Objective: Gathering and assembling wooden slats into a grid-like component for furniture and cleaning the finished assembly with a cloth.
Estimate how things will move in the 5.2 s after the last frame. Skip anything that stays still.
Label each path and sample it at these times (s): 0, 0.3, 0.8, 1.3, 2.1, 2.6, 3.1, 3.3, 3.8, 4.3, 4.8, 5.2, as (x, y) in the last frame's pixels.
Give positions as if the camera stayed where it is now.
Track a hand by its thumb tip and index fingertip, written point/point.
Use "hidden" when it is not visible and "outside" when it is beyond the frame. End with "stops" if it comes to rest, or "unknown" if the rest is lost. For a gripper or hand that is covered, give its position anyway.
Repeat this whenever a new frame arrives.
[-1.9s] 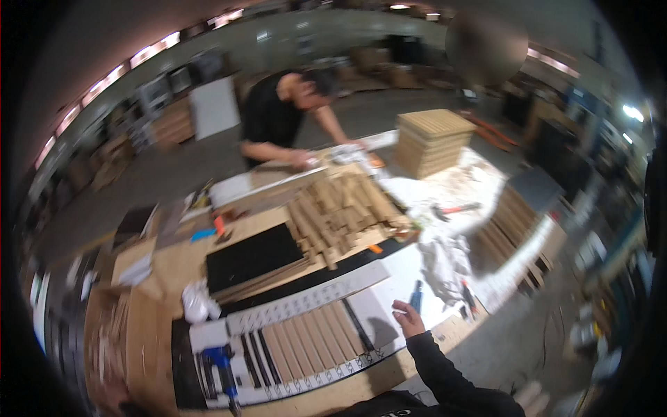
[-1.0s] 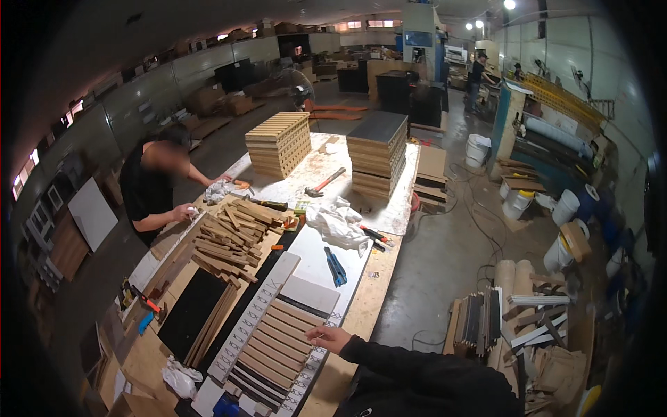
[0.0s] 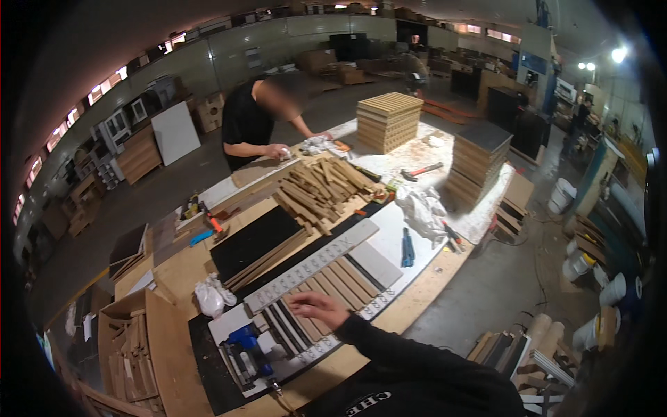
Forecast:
bunch of wooden slats: hidden (258, 347) (353, 333) (389, 309) (311, 347) (309, 344) (391, 254) (422, 231) (431, 188) (427, 194) stops
wooden slat: hidden hidden hidden (388, 295) (367, 276) (367, 273) hidden hidden hidden hidden hidden hidden
left hand: (172, 361)/(170, 353) (246, 339)/(245, 322) (347, 322)/(336, 312) (391, 296)/(374, 288) (304, 335)/(283, 336) (300, 333)/(280, 334) (387, 249)/(374, 239) (417, 227)/(411, 230) (390, 169)/(390, 159) (388, 167)/(387, 157) (389, 165)/(388, 153) (389, 163)/(388, 151)
right hand: (303, 308)/(292, 298) (275, 347)/(259, 338) (354, 344)/(345, 338) (394, 308)/(381, 299) (374, 275)/(371, 264) (371, 278)/(366, 268) (387, 260)/(376, 259) (415, 235)/(407, 236) (429, 189)/(423, 189) (427, 198)/(423, 198) stops

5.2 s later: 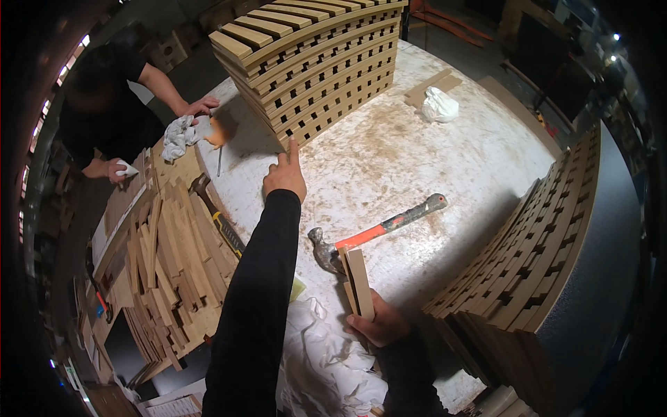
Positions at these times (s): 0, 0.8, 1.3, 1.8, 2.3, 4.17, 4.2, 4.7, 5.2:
bunch of wooden slats: (359, 291) (355, 291) (354, 292) (352, 290) (351, 290) (327, 331) (320, 342) outside outside
left hand: (291, 174)/(291, 139) (288, 177)/(291, 133) (281, 168)/(281, 126) (273, 159)/(272, 116) (269, 150)/(267, 104) outside outside outside (426, 371)/(454, 346)
right hand: (352, 318)/(349, 295) (350, 319)/(348, 296) (350, 319)/(348, 299) (349, 318)/(347, 296) (347, 318)/(347, 296) (341, 355)/(334, 324) (341, 365)/(331, 336) outside outside

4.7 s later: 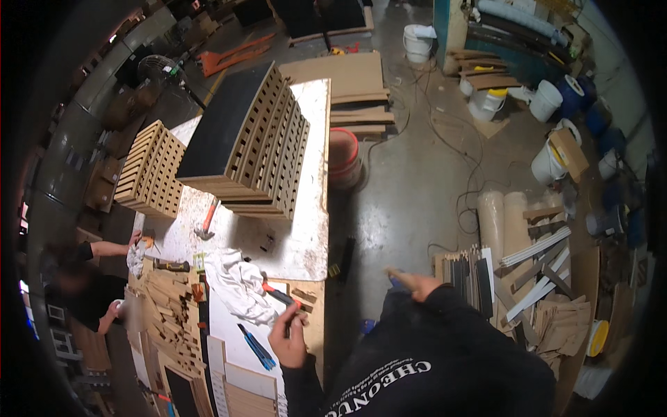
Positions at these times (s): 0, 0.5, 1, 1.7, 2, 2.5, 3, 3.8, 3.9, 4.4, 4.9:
bunch of wooden slats: (406, 280) (464, 291) (466, 265) (466, 269) (463, 270) (462, 267) (461, 259) (459, 259) stops
left hand: (296, 320)/(294, 307) (300, 245)/(289, 218) (293, 254)/(282, 222) (287, 244)/(275, 212) (288, 241)/(275, 209) (280, 234)/(265, 208) (282, 228)/(266, 198) (273, 221)/(250, 194) (271, 221)/(247, 196) (268, 220)/(244, 192) (258, 217)/(230, 193)
right hand: (411, 295)/(407, 279) (463, 304)/(464, 299) (464, 274)/(464, 269) (463, 280)/(464, 275) (462, 283)/(462, 276) (461, 278)/(464, 274) (460, 273)/(462, 267) (458, 272)/(461, 266) stops

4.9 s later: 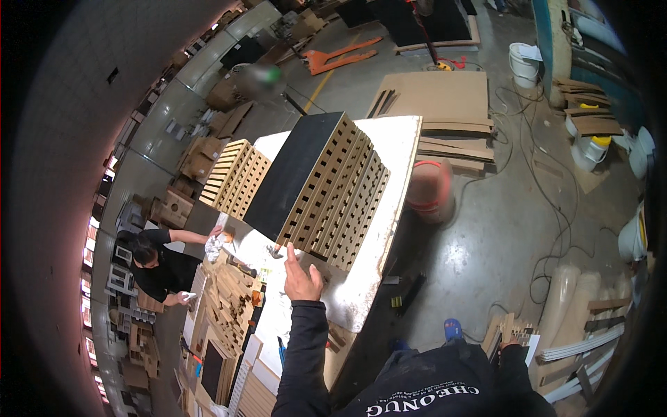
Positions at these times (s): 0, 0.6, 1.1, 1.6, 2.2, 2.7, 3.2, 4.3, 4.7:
bunch of wooden slats: (507, 334) (486, 290) (324, 376) (290, 413) (277, 386) (279, 410) outside stops
left hand: (312, 269)/(288, 246) (339, 277)/(316, 256) (331, 395)/(323, 387) outside outside outside outside/(250, 413) outside outside
right hand: (503, 344)/(506, 338) (477, 298)/(480, 284) (322, 384)/(317, 374) outside/(290, 413) (273, 392)/(276, 384) (275, 414)/(277, 406) outside/(274, 416) outside outside/(266, 416)

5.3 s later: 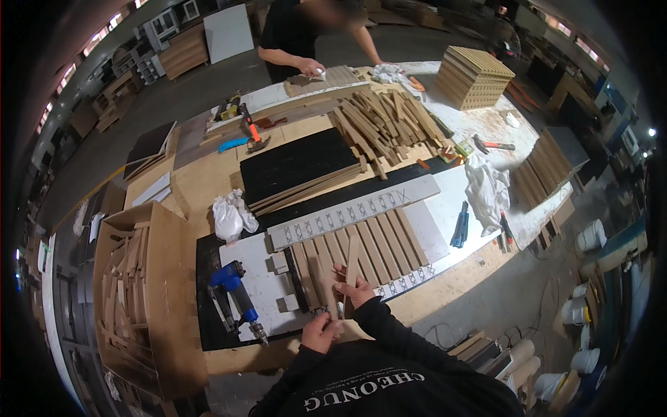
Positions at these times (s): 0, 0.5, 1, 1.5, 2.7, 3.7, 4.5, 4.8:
bunch of wooden slats: (349, 276) (355, 280) (232, 279) hidden hidden hidden hidden hidden
wooden slat: (326, 290) (303, 300) (297, 259) (297, 276) stops
white plastic glue bag: (227, 219) (227, 219) (227, 219) (227, 219) (225, 216) (324, 295) (417, 264) (414, 258)
left hand: (339, 325)/(337, 320) (315, 335)/(301, 305) (307, 304)/(305, 310) (305, 306)/(303, 298) (234, 225)/(220, 219) (290, 288)/(320, 274) (372, 272)/(385, 252) (365, 265)/(381, 251)
right hand: (337, 286)/(337, 268) (345, 288)/(343, 275) (225, 253)/(220, 246) (405, 256)/(396, 250) (399, 268)/(400, 258) (380, 305)/(395, 276) (411, 264)/(414, 248) (407, 253)/(411, 234)

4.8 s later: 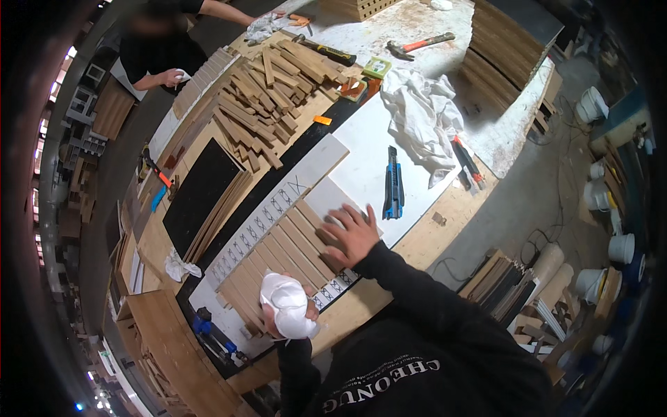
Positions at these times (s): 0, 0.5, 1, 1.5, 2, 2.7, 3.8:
white plastic glue bag: (287, 304) (270, 301) (273, 328) (298, 290) (322, 271) (323, 268) (306, 248)
left hand: (262, 304)/(284, 273) (239, 301)/(264, 278) (242, 335)/(265, 302) (274, 282)/(286, 271) (315, 266)/(311, 262) (314, 262)/(310, 259) (300, 242)/(293, 239)
right hand: (330, 250)/(327, 226) (310, 265)/(297, 235) (308, 297)/(292, 261) (359, 213)/(356, 195) (366, 214)/(358, 205) stops

